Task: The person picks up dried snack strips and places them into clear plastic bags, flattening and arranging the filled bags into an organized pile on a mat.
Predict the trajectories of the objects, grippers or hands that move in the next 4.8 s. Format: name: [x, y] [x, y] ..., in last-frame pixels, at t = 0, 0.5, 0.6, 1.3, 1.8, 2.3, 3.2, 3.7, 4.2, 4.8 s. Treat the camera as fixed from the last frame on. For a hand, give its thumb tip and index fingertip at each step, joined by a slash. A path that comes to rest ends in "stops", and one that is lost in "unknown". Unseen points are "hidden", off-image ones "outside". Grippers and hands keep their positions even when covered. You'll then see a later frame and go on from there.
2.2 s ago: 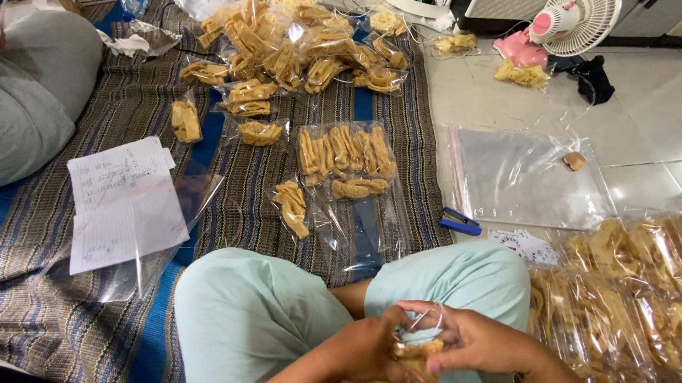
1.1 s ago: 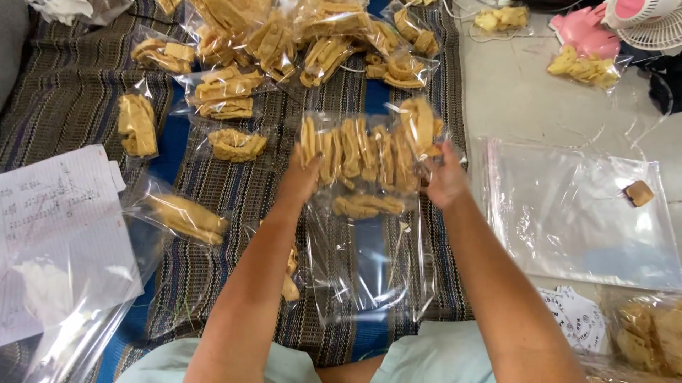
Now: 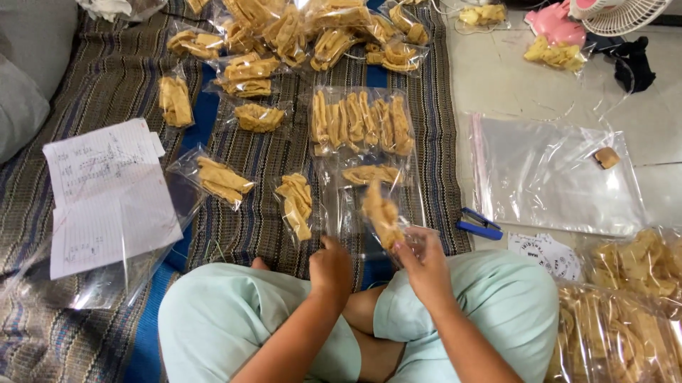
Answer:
small clear packet of snack strips: [383, 216] [371, 256] [369, 236] [346, 205] [330, 194] stops
slim clear packet of snack strips: [372, 174] [372, 174] [372, 174] [372, 174] [362, 179] [362, 179] [372, 165] [369, 163] [366, 159] [364, 156]
left hand: [336, 266]/[330, 236] [332, 261]/[323, 232] [332, 265]/[325, 235] [336, 264]/[335, 237] [338, 276]/[338, 268] [351, 266]/[340, 241] [360, 255]/[335, 227] [369, 255]/[363, 245] [374, 216]/[388, 195] [390, 218]/[397, 201]
right hand: [398, 244]/[403, 234] [391, 286]/[392, 271] [386, 264]/[390, 252] [348, 235]/[360, 226] [346, 255]/[342, 203] [357, 227]/[359, 199] [376, 168]/[379, 160] [360, 173]/[380, 156] [360, 163]/[371, 155] [361, 162]/[375, 152]

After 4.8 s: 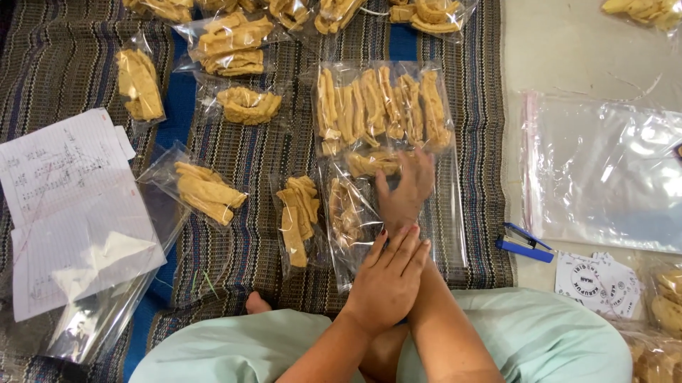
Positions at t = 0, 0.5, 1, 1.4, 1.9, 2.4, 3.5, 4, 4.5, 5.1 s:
small clear packet of snack strips: [344, 213] [344, 213] [341, 216] [333, 201] [333, 199] [333, 196] [334, 194] [334, 195] [336, 195] [339, 225]
small clear packet of snack strips: [297, 218] [297, 218] [297, 218] [297, 218] [297, 218] [297, 218] [297, 218] [297, 218] [297, 218] [272, 207]
left hand: [417, 270]/[427, 244] [397, 271]/[402, 221] [329, 296]/[330, 244] [332, 294]/[336, 243] [368, 278]/[365, 243] [388, 275]/[403, 241] [336, 222]/[322, 196] [337, 228]/[320, 193] [336, 229]/[322, 194] [280, 238]/[265, 220]
right hand: [377, 173]/[395, 158] [389, 211]/[385, 187] [347, 282]/[351, 225] [332, 254]/[353, 211] [351, 251]/[361, 221] [371, 216]/[376, 194] [342, 211]/[345, 197] [366, 201]/[371, 185] [368, 192]/[394, 164] [385, 303]/[381, 269]

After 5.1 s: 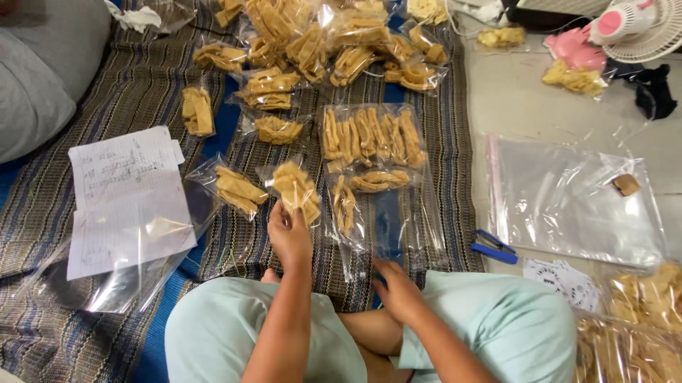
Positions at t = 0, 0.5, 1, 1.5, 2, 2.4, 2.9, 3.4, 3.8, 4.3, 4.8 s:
small clear packet of snack strips: [295, 191] [403, 326] outside [405, 269] [377, 234] [365, 203] [368, 210] [360, 206] [361, 213] [355, 202] [358, 205]
left hand: [300, 213]/[288, 202] [378, 339]/[387, 304] outside/[420, 361] [357, 276]/[362, 241] [351, 275]/[365, 241] [356, 278]/[365, 246] [366, 277]/[366, 245] [361, 279]/[363, 247] [366, 281]/[371, 246] stops
right hand: [378, 279]/[375, 254] [441, 313]/[410, 289] outside/[446, 364] [414, 305]/[402, 278] [377, 264]/[392, 242] [364, 231]/[365, 210] [362, 226]/[380, 206] [366, 209]/[374, 200] [375, 218]/[358, 221] [356, 217]/[370, 200] [370, 217]/[378, 203]

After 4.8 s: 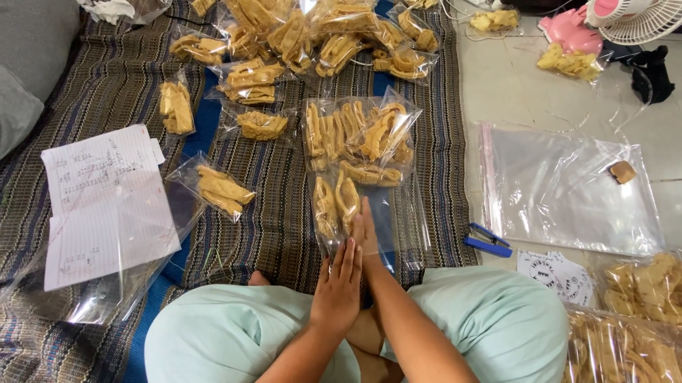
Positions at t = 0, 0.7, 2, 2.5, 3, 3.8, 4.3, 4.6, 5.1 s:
small clear packet of curled snack strips: [385, 131] [381, 128] outside [431, 303] [384, 254] [360, 204] stops
left hand: [356, 279]/[360, 247] [361, 262]/[367, 254] outside [378, 276]/[381, 260] [366, 257]/[364, 248] [353, 231]/[347, 226] [349, 233]/[341, 231] [359, 245]/[344, 237] [236, 197]/[208, 205]
right hand: [359, 213]/[367, 198] [376, 162]/[384, 138] outside [448, 335]/[441, 301] [382, 280]/[403, 256] [350, 240]/[371, 217] [352, 235]/[364, 210] [362, 222]/[373, 206] [348, 266]/[378, 238]

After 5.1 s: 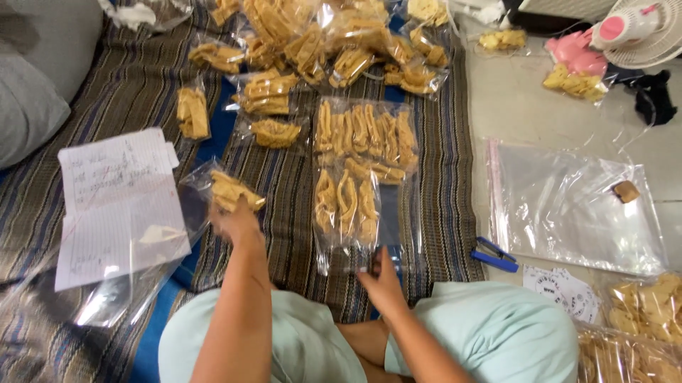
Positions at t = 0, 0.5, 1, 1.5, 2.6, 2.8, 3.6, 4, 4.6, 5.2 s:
small clear packet of snack strips: [234, 193] [253, 180] [397, 311] [398, 308] [387, 239] [393, 230] [387, 202] stops
small clear packet of long snack strips: hidden hidden hidden hidden [314, 213] [314, 213] [314, 213] [308, 218] [320, 220] [378, 271]
left hand: [247, 199]/[220, 205] [250, 202]/[250, 198] [343, 302]/[355, 292] [373, 299]/[378, 275] [358, 278]/[367, 252] [361, 283]/[366, 255] [360, 276]/[366, 257] [351, 235]/[337, 219] [294, 232]/[297, 205] [362, 273]/[345, 241]
right hand: [354, 271]/[384, 245] [380, 290]/[373, 267] [450, 286]/[420, 266] [445, 325]/[422, 284] [384, 271]/[405, 251] [387, 263]/[408, 241] [373, 237]/[397, 217] [375, 294]/[398, 263] [404, 308]/[389, 285] [405, 311]/[392, 288]

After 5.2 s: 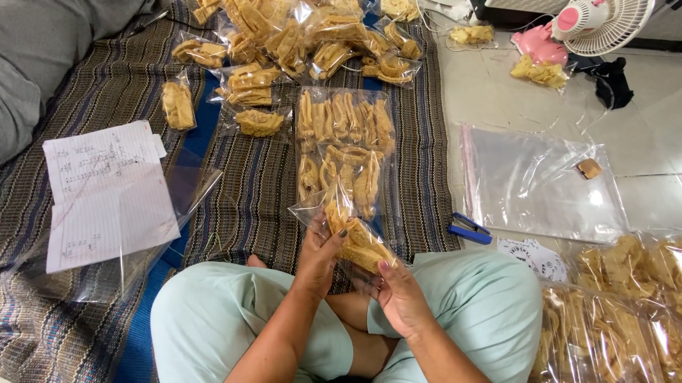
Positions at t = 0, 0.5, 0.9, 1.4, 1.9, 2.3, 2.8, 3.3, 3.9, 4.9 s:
small clear packet of long snack strips: [358, 238] [360, 244] [273, 176] [250, 177] stops
small clear packet of snack strips: [252, 79] [252, 79] [252, 79] [252, 79] [254, 76] [282, 77] [373, 264] [372, 323] [395, 306] [386, 210]
left hand: [341, 233]/[326, 210] [350, 238]/[338, 213] [260, 156]/[242, 172] [229, 100]/[225, 91] [228, 82]/[229, 79] [244, 68]/[248, 66] [331, 247]/[327, 232] [341, 310]/[345, 290] [351, 291]/[350, 269] [360, 269]/[366, 250]
right hand: [380, 263]/[369, 247] [381, 264]/[375, 250] [402, 247]/[391, 226] [428, 231]/[420, 219] [433, 259]/[423, 245] [426, 235]/[418, 222] [408, 271]/[385, 260] [409, 323]/[394, 299] [436, 316]/[436, 275] [384, 241]/[387, 226]

